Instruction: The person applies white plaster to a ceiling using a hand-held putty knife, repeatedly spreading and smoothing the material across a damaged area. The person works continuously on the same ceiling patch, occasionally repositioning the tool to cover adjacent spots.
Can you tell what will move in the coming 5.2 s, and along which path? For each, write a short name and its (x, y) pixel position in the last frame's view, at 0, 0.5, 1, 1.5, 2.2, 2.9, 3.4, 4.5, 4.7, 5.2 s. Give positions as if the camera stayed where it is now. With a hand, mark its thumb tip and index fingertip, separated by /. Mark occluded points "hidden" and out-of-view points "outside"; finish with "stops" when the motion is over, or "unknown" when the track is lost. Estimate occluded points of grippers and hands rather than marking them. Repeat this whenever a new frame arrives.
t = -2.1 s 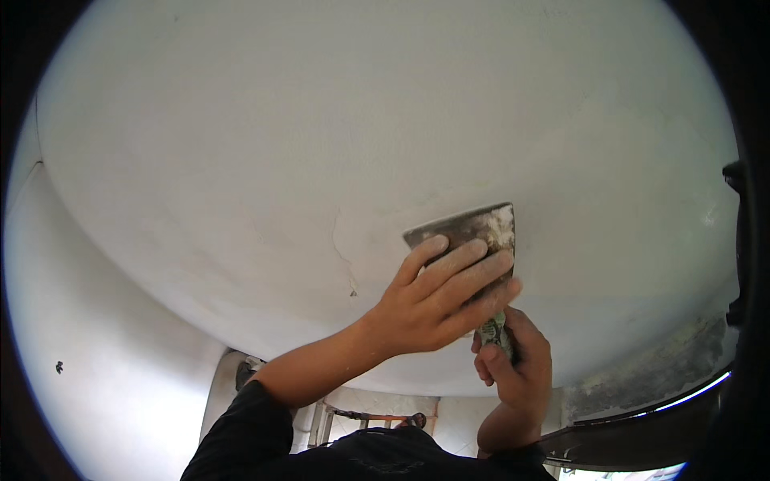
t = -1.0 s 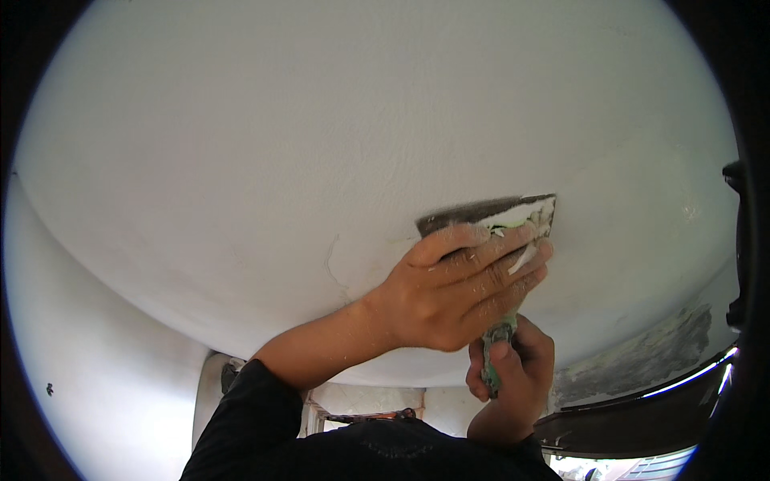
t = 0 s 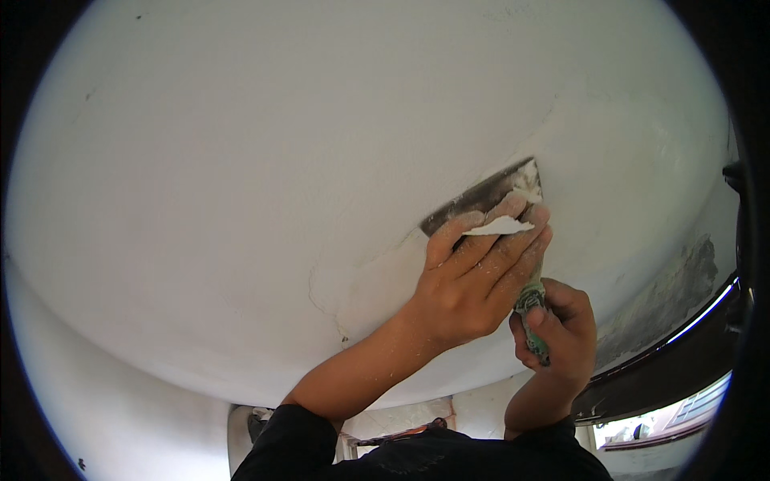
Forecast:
putty knife with green handle: (508, 240) (533, 164) (548, 202) (551, 193) (548, 183) (546, 159) (544, 137) (493, 383) (498, 379) (440, 388)
left hand: (528, 258)/(541, 232) (537, 198)/(559, 158) (563, 219)/(577, 189) (567, 208)/(578, 175) (557, 196)/(572, 164) (558, 168)/(572, 139) (550, 147)/(579, 109) (478, 408)/(475, 391) (477, 393)/(464, 383) (424, 407)/(422, 385)
right hand: (534, 309)/(516, 309) (569, 253)/(535, 249) (585, 257)/(566, 258) (589, 240)/(572, 256) (582, 239)/(565, 249) (586, 205)/(571, 223) (583, 188)/(564, 217) (498, 399)/(500, 398) (499, 398)/(508, 394) (461, 414)/(462, 403)

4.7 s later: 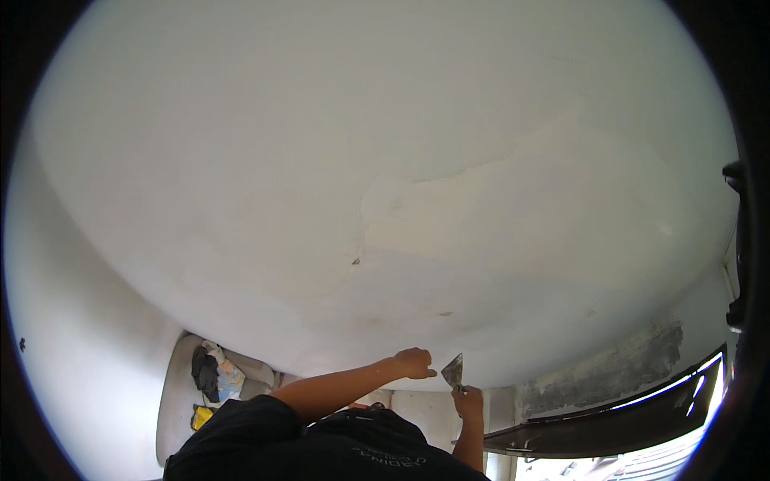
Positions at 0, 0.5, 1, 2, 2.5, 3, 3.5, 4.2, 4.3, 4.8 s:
putty knife with green handle: (455, 374) (410, 357) (426, 278) (431, 251) (430, 235) (444, 227) (451, 257) (491, 213) (479, 235) (469, 258)
left hand: (435, 377)/(425, 367) (391, 370)/(393, 350) (407, 288)/(430, 270) (427, 245)/(439, 231) (429, 229)/(442, 221) (440, 223)/(451, 206) (446, 254)/(456, 242) (477, 214)/(494, 195) (471, 228)/(486, 208) (459, 249)/(467, 235)
right hand: (451, 392)/(460, 391) (422, 386)/(425, 377) (415, 331)/(409, 309) (421, 300)/(412, 275) (413, 286)/(404, 265) (427, 284)/(417, 262) (440, 301)/(430, 284) (487, 269)/(467, 255) (480, 278)/(460, 261) (464, 299)/(449, 288)

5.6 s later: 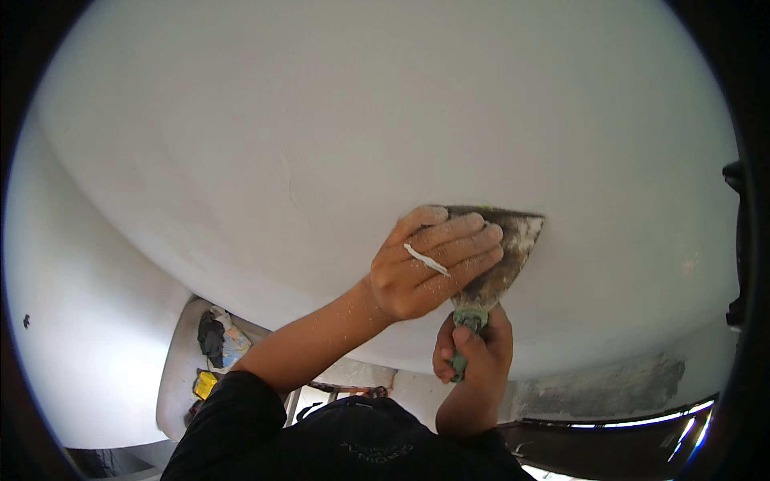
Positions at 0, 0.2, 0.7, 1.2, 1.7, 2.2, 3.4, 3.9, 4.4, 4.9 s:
putty knife with green handle: (481, 277) (467, 279) (459, 282) (447, 269) (437, 277) (447, 277) (453, 352) (499, 294) (533, 278) (536, 265)
left hand: (475, 263)/(492, 251) (450, 263)/(470, 250) (446, 269)/(463, 254) (430, 256)/(452, 242) (422, 263)/(444, 245) (435, 263)/(454, 248) (367, 374)/(369, 356) (441, 340)/(480, 328) (530, 281)/(555, 260) (536, 268)/(557, 243)
right hand: (458, 325)/(451, 304) (445, 333)/(442, 307) (435, 339)/(425, 319) (419, 329)/(410, 309) (410, 331)/(404, 303) (417, 331)/(406, 316) (454, 390)/(460, 372) (481, 335)/(470, 325) (523, 321)/(501, 315) (529, 320)/(503, 312)

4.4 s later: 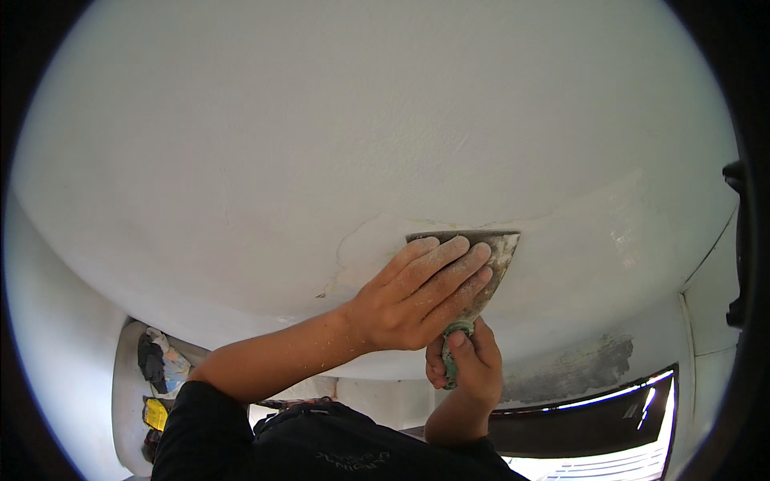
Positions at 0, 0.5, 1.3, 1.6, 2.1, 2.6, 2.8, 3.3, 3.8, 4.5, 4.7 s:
putty knife with green handle: (463, 289) (465, 278) (477, 274) (489, 285) (500, 279) (480, 269) (488, 268) (520, 273) (515, 279) (516, 233) (511, 277)
left hand: (461, 292)/(484, 271) (465, 281)/(485, 258) (473, 270)/(497, 245) (479, 292)/(504, 261) (493, 282)/(511, 257) (479, 267)/(502, 246) (479, 267)/(508, 245) (503, 280)/(530, 256) (503, 282)/(523, 261) (497, 235)/(532, 210) (487, 279)/(520, 258)
right hand: (457, 329)/(435, 324) (463, 329)/(436, 323) (468, 317)/(446, 319) (479, 322)/(465, 325) (494, 329)/(479, 327) (460, 311)/(438, 311) (465, 309)/(446, 308) (506, 314)/(493, 317) (500, 323)/(482, 326) (494, 283)/(471, 295) (506, 312)/(474, 320)

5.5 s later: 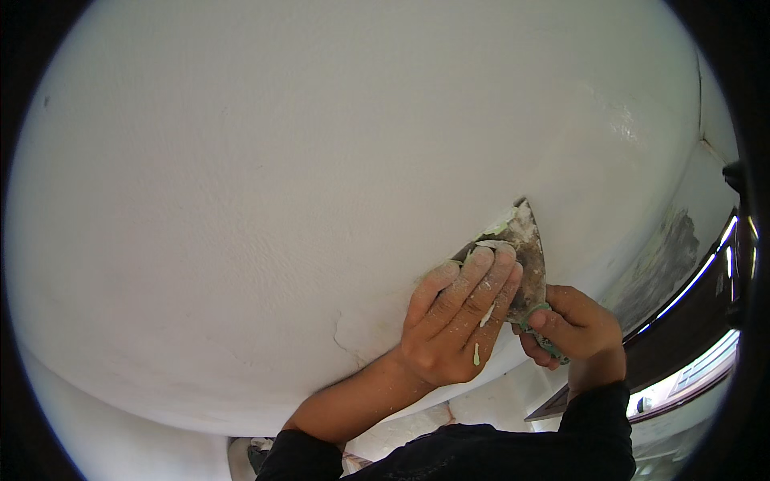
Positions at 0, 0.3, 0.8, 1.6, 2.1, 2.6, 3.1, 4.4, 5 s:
putty knife with green handle: (515, 277) (526, 285) (511, 286) (491, 387) (494, 408) (479, 398) (394, 328) (433, 284) (474, 286)
left hand: (485, 297)/(512, 272) (502, 309)/(519, 280) (485, 299)/(507, 279) (405, 435)/(402, 437) (425, 413)/(423, 408) (430, 436)/(466, 450) (399, 343)/(401, 316) (458, 293)/(434, 298) (486, 275)/(500, 247)
right hand: (534, 310)/(526, 333) (551, 328)/(541, 347) (524, 321)/(513, 343) (492, 417)/(496, 409) (498, 435)/(492, 425) (504, 457)/(514, 343) (416, 385)/(437, 281) (451, 361)/(482, 243) (493, 344)/(512, 230)

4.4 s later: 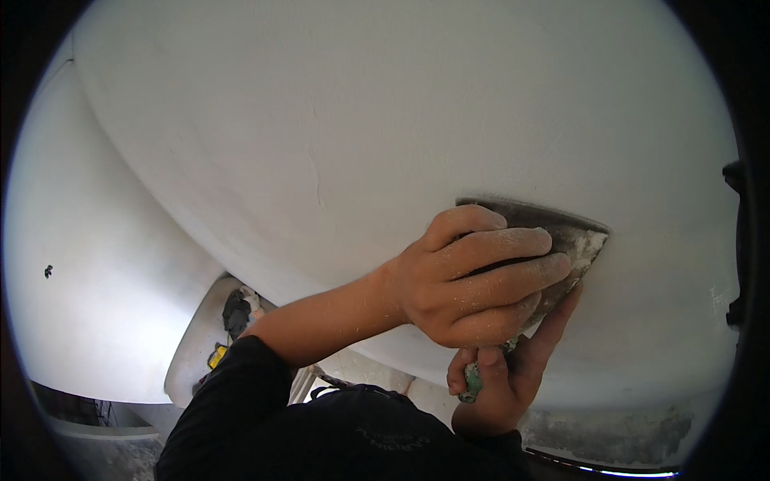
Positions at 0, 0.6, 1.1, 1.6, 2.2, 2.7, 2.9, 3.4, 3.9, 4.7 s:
putty knife with green handle: (520, 283) (539, 308) (542, 315) (548, 321) (543, 294) (560, 302) (574, 307) (591, 300) (540, 352) (551, 295)
left hand: (536, 304)/(519, 294) (555, 307)/(578, 297) (556, 315)/(579, 290) (562, 320)/(582, 302) (551, 289)/(568, 270) (572, 303)/(594, 282) (582, 309)/(604, 290) (588, 304)/(616, 286) (443, 354)/(458, 341) (565, 299)/(584, 283)
right hand: (489, 347)/(563, 282) (517, 358)/(588, 291) (525, 365)/(587, 300) (533, 368)/(591, 304) (521, 335)/(578, 271) (544, 344)/(591, 274) (560, 346)/(600, 270) (573, 341)/(611, 269) (532, 386)/(562, 338) (555, 335)/(588, 279)

